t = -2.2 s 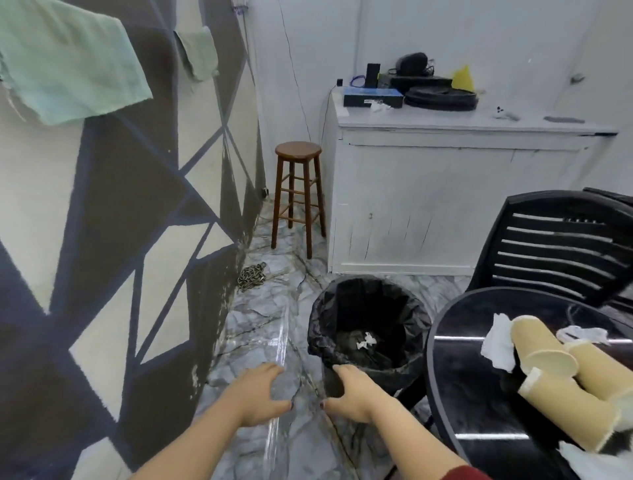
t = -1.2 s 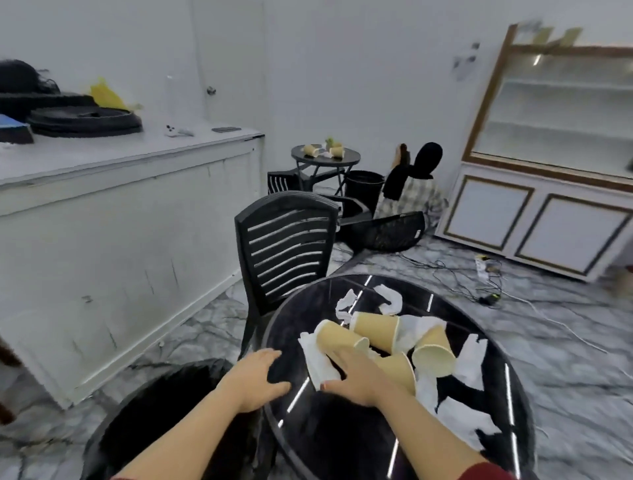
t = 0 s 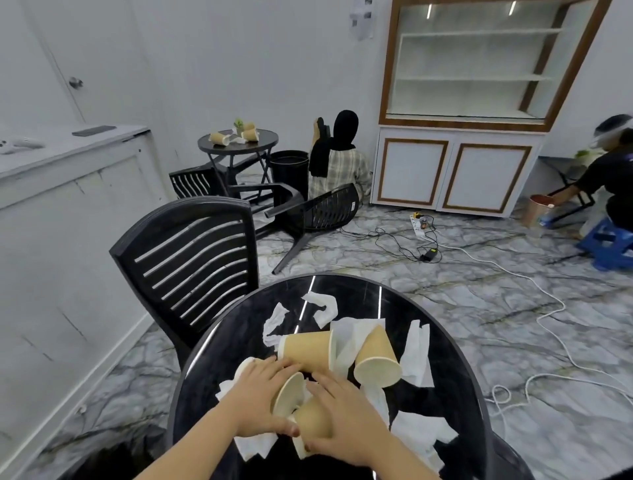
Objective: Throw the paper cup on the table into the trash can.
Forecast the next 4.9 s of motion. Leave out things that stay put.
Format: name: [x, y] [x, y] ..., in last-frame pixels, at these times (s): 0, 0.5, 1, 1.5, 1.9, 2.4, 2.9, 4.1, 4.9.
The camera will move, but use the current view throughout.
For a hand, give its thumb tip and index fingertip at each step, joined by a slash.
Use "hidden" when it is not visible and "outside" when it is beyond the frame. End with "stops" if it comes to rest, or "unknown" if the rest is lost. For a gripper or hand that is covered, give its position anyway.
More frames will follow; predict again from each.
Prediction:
brown paper cup: [274, 386] [277, 393] [274, 395] [233, 369] [119, 437] outside outside hidden hidden
brown paper cup: [314, 423] [316, 427] [314, 413] [276, 382] [170, 419] outside outside hidden hidden
left hand: [303, 436]/[302, 360] [276, 434]/[305, 368] [275, 434]/[301, 370] [244, 405]/[250, 337] [128, 474]/[122, 393] outside outside [1, 477]/outside [307, 357]/[300, 295]
right hand: [302, 436]/[303, 375] [317, 456]/[302, 395] [302, 465]/[300, 395] [268, 413]/[264, 355] [165, 456]/[153, 391] outside outside [60, 455]/[86, 391] [364, 325]/[376, 293]

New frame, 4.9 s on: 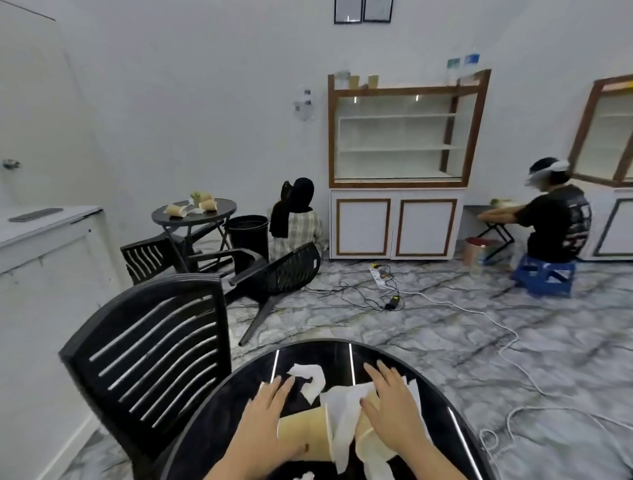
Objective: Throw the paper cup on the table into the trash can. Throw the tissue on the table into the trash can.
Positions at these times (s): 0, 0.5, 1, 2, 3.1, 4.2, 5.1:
brown paper cup: [305, 435] [312, 437] [318, 439] [289, 420] outside outside outside
brown paper cup: [371, 435] [366, 427] [349, 425] [328, 411] outside outside outside
right hand: [361, 393]/[366, 357] [360, 405]/[366, 383] [331, 414]/[350, 377] [317, 419]/[328, 362] outside outside outside/[228, 419]

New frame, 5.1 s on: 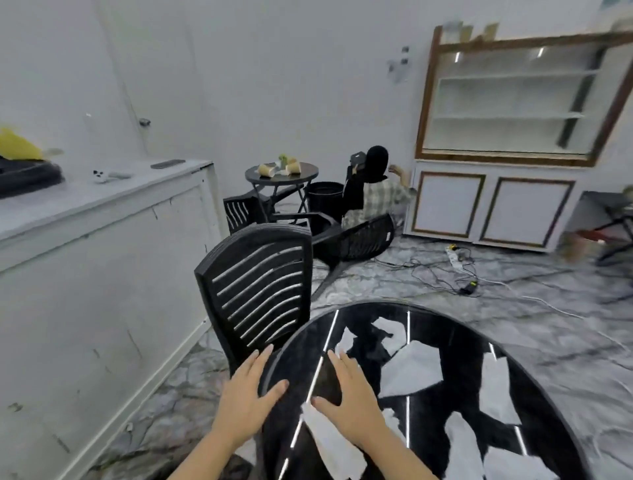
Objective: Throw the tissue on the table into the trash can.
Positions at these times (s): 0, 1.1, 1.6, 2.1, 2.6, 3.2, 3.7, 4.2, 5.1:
long white tissue: [334, 445] [334, 445] [339, 428] [336, 427] [335, 421] outside outside outside outside
wide white tissue: [410, 369] [410, 369] [411, 359] [410, 364] [388, 372] [253, 424] outside outside hidden
left hand: [291, 380]/[272, 342] [354, 418]/[322, 382] [341, 394]/[320, 375] [336, 392]/[324, 383] [339, 394]/[333, 384] [212, 458]/[208, 436] outside outside outside
right hand: [312, 393]/[331, 344] [383, 365]/[409, 334] [385, 366]/[406, 348] [395, 384]/[396, 362] [381, 380]/[385, 370] [247, 435]/[241, 409] outside outside outside

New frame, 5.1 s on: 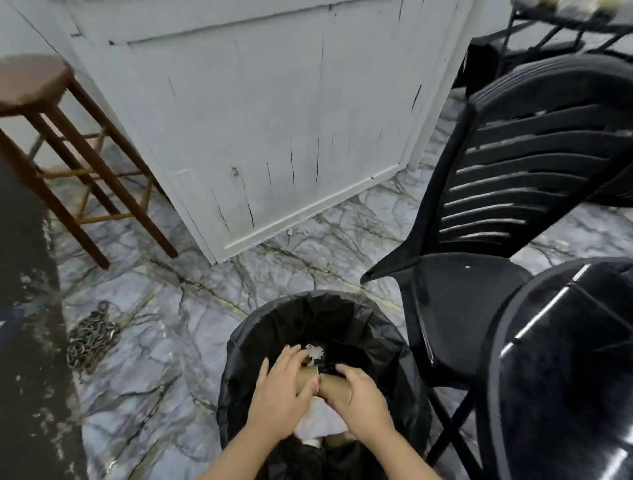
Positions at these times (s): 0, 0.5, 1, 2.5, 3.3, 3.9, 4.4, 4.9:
small crumpled white tissue: outside outside outside outside outside outside outside [405, 378]
oblong white tissue: outside outside outside outside outside outside outside [466, 447]
left hand: [316, 370]/[309, 343] [421, 300]/[386, 247] outside outside outside outside outside [422, 396]/[410, 346]
right hand: [325, 393]/[334, 360] [418, 319]/[431, 283] outside outside outside outside outside [463, 401]/[450, 384]

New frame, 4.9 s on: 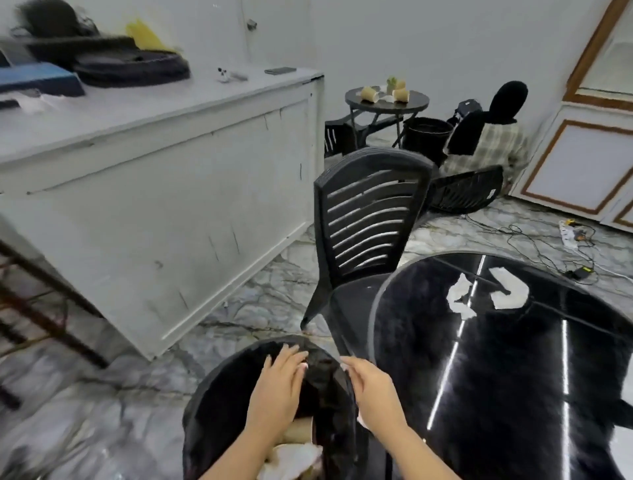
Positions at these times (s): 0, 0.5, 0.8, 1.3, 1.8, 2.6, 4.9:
oblong white tissue: [358, 401] [299, 474] outside hidden hidden hidden hidden
folded white tissue strip: [626, 388] [626, 388] [626, 388] [626, 388] [626, 388] [626, 388] [507, 362]
torn wide white tissue: [623, 450] [623, 450] [623, 450] [623, 450] [623, 450] [623, 450] [582, 388]
left hand: [302, 366]/[308, 349] [250, 427]/[254, 414] [267, 451]/[260, 430] [272, 411]/[264, 385] [330, 325]/[327, 291] outside/[623, 360] [499, 378]/[514, 358]
right hand: [344, 370]/[337, 364] [285, 439]/[266, 440] [279, 441]/[281, 434] [278, 409]/[287, 386] [360, 343]/[366, 310] outside [568, 397]/[532, 372]

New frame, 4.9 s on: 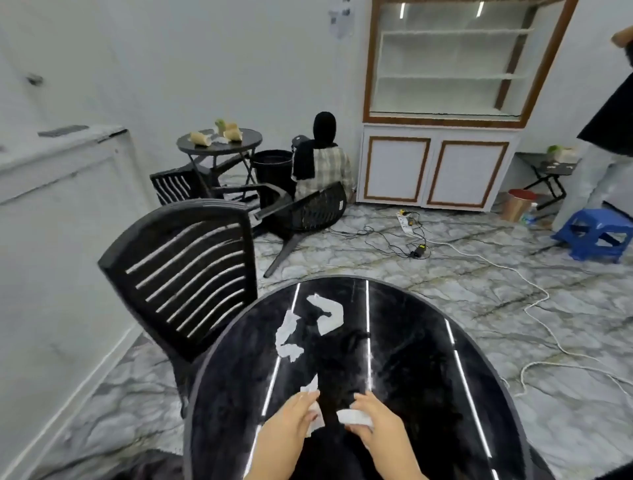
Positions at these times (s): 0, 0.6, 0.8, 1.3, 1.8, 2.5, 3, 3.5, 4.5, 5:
folded white tissue strip: [313, 406] outside outside outside outside hidden hidden hidden hidden hidden
torn wide white tissue: [354, 418] outside outside outside outside hidden hidden hidden hidden hidden
curved white tissue: [328, 313] [328, 313] [328, 313] [328, 313] [328, 313] [328, 313] [328, 313] [328, 313] [314, 318] [313, 339]
left hand: [319, 420]/[325, 393] outside outside outside outside [69, 476]/[48, 425] [248, 352]/[233, 309] [283, 333]/[271, 299] [295, 338]/[295, 325] [278, 337]/[289, 333]
right hand: [352, 428]/[334, 406] outside outside outside outside outside/[142, 399] [272, 362]/[301, 311] [318, 326]/[329, 293] [302, 314]/[309, 300] [308, 340]/[301, 325]

